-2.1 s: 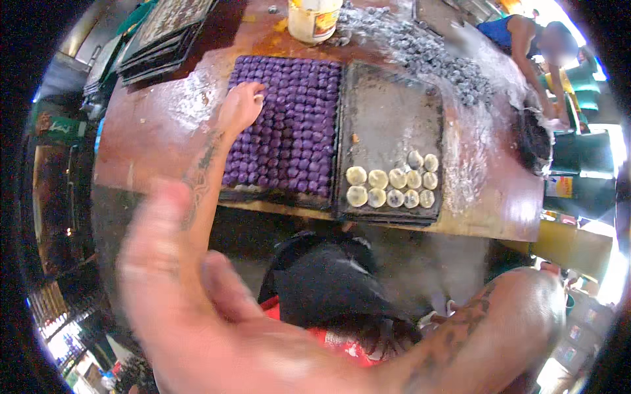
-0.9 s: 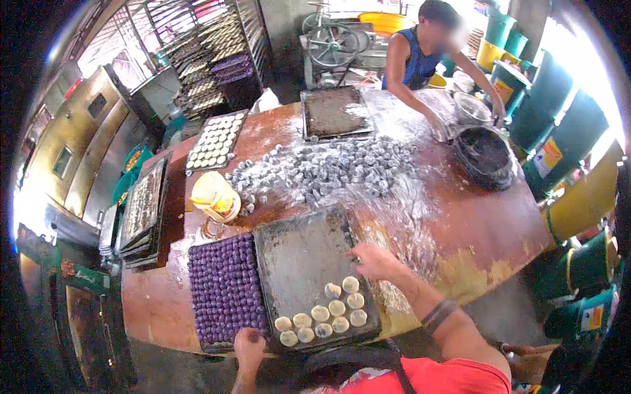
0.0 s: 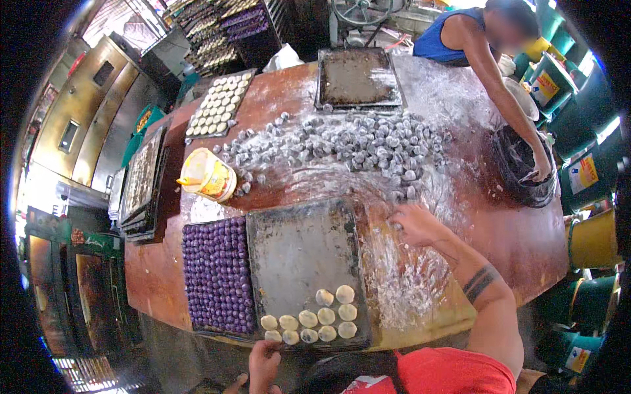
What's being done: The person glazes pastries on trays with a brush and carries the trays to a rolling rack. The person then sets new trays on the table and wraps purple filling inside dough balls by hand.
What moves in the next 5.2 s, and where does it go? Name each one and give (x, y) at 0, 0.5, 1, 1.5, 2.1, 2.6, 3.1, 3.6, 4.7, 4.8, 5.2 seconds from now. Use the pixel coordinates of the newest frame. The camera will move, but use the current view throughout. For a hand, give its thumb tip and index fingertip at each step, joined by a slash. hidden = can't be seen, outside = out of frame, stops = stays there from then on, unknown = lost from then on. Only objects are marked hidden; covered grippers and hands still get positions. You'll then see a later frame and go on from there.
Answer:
purple dough ball: hidden hidden hidden (284, 300) (268, 311) (306, 301) (289, 302) (297, 308) (307, 301) stops
bunch of floured filling balls: (402, 223) (411, 233) stops
left hand: (277, 356)/(274, 345) (285, 365)/(284, 355) (291, 356)/(290, 342) (268, 334)/(270, 321) (246, 343)/(257, 337) (291, 358)/(304, 349) (273, 348)/(278, 332) (239, 365)/(256, 353) (221, 334)/(220, 331) (234, 337)/(232, 335) (234, 329)/(229, 327)
right hand: (397, 230)/(390, 216) (403, 170)/(411, 156) (445, 249)/(452, 237) (311, 332)/(320, 315) (249, 355)/(251, 345) (289, 383)/(295, 360) (280, 384)/(275, 376) (245, 358)/(244, 352) (394, 288)/(392, 276) (389, 286)/(394, 273) (362, 332)/(363, 323)

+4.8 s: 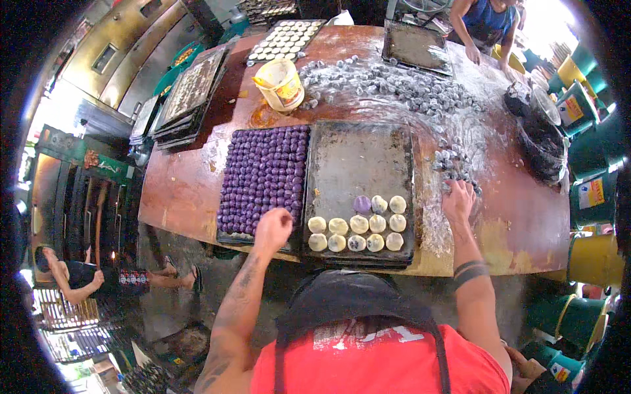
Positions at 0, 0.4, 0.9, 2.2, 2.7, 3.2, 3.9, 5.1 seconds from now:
purple dough ball: hidden (283, 207) (331, 199) (336, 194) (336, 210) stops
purple dough ball: hidden hidden hidden hidden hidden hidden (317, 190) (338, 193)
floured filling ball: hidden (420, 236) (323, 195) hidden hidden hidden hidden hidden
left hand: (290, 220)/(287, 217) (286, 217)/(282, 213) (323, 196)/(327, 187) (321, 199)/(331, 192) (303, 210)/(283, 188) (281, 221)/(279, 213) (311, 195)/(311, 187) (325, 202)/(328, 189)
right hand: (446, 193)/(451, 182) (425, 226)/(425, 219) (331, 203)/(330, 191) (315, 208)/(313, 189) (335, 209)/(337, 200) (428, 185)/(430, 178) (379, 207)/(378, 192) (313, 215)/(309, 189)

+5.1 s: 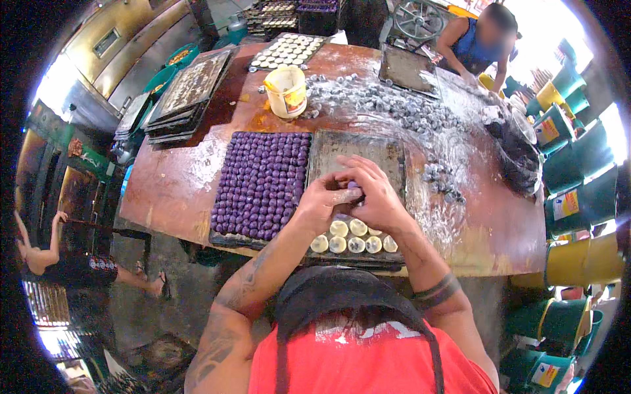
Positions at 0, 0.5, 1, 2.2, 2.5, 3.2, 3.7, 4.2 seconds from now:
purple dough ball: (353, 188) (326, 197) (327, 212) (324, 208) stops
purple dough ball: hidden hidden hidden (327, 192) (326, 189) (364, 190) (388, 193) (396, 190)
left hand: (354, 189)/(354, 179) (316, 203)/(315, 191) (294, 200)/(296, 194) (324, 188)/(324, 179) (319, 190)/(322, 178) (370, 192)/(372, 183) (391, 200)/(387, 187) (365, 217)/(364, 210)
right hand: (345, 199)/(346, 173) (322, 202)/(326, 189) (326, 225)/(319, 210) (334, 190)/(334, 179) (325, 201)/(325, 182) (355, 196)/(361, 177) (402, 187)/(402, 186) (411, 191)/(411, 181)

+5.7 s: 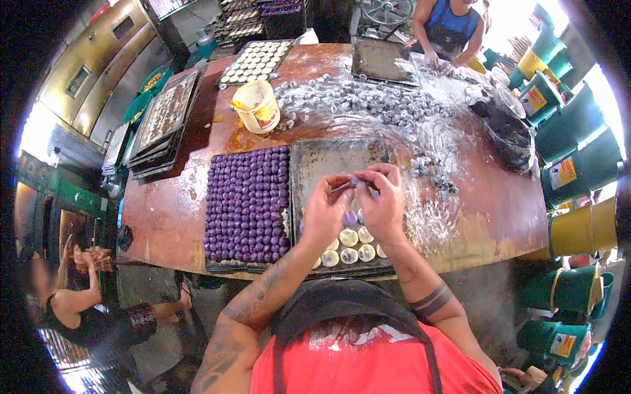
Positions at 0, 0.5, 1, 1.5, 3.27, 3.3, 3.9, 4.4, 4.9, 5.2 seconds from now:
purple dough ball: (356, 181) (376, 198) (365, 193) (365, 199) stops
purple dough ball: hidden hidden hidden hidden hidden hidden hidden (286, 199) (327, 196) (330, 195)
floured filling ball: hidden hidden hidden hidden hidden hidden hidden (419, 170) (327, 188) (329, 200)
left hand: (349, 188)/(350, 180) (378, 202)/(380, 194) (351, 209)/(337, 185) (271, 198)/(270, 195) (352, 191)/(356, 188) (351, 191)/(356, 190) (327, 204)/(308, 184) (286, 202)/(287, 197) (324, 193)/(323, 183) (331, 198)/(330, 187)
right hand: (364, 183)/(365, 170) (368, 202)/(375, 187) (373, 189)/(373, 186) (422, 174)/(423, 169) (343, 208)/(341, 191) (345, 207)/(343, 192) (349, 198)/(349, 191) (421, 173)/(417, 165) (338, 191)/(332, 180) (335, 205)/(331, 194)

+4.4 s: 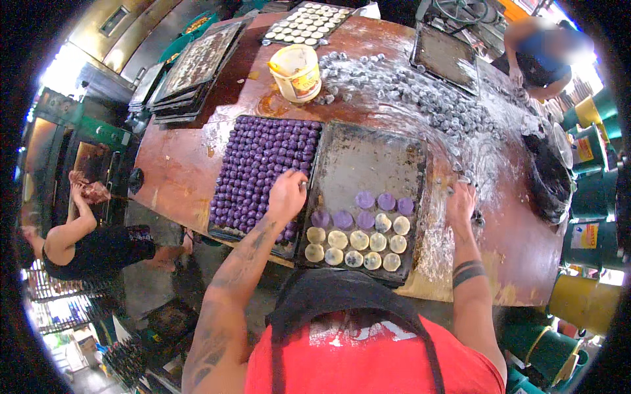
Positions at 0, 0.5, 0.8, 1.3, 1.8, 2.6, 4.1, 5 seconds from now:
purple dough ball: (302, 183) (345, 197) (348, 202) (352, 199) (357, 204) (346, 199) stops
purple dough ball: hidden hidden hidden hidden hidden hidden (335, 194) (320, 199)
floured filling ball: (453, 189) (348, 189) (345, 207) hidden hidden hidden hidden hidden
left hand: (300, 186)/(303, 181) (343, 193)/(345, 181) (348, 206)/(351, 193) (346, 191)/(349, 176) (356, 210)/(358, 205) (283, 182)/(283, 180) (328, 189)/(332, 176) (293, 210)/(278, 183)
right hand: (454, 194)/(453, 183) (358, 196)/(355, 182) (350, 216)/(349, 201) (355, 211)/(356, 192) (344, 211)/(353, 202) (438, 173)/(443, 164) (339, 216)/(334, 192) (321, 207)/(323, 194)

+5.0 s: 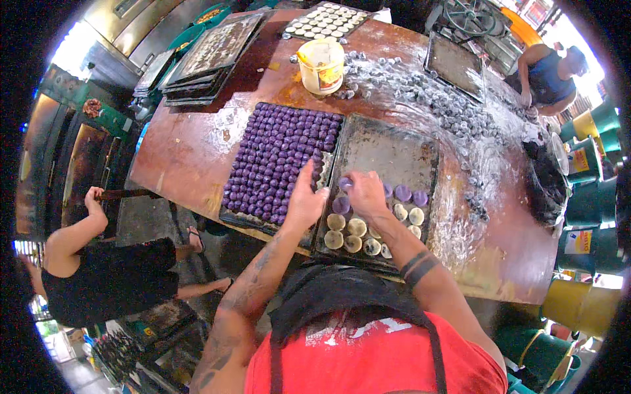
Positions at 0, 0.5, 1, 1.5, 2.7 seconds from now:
purple dough ball: hidden hidden (332, 135) (366, 178) (421, 187)
left hand: (322, 190)/(309, 162) (310, 171)/(310, 165) (336, 141)/(337, 136) (366, 175)/(370, 163) (421, 185)/(420, 182)
right hand: (349, 189)/(349, 178) (444, 153)/(449, 144) (459, 183)/(455, 185) (376, 183)/(373, 167) (409, 192)/(418, 181)

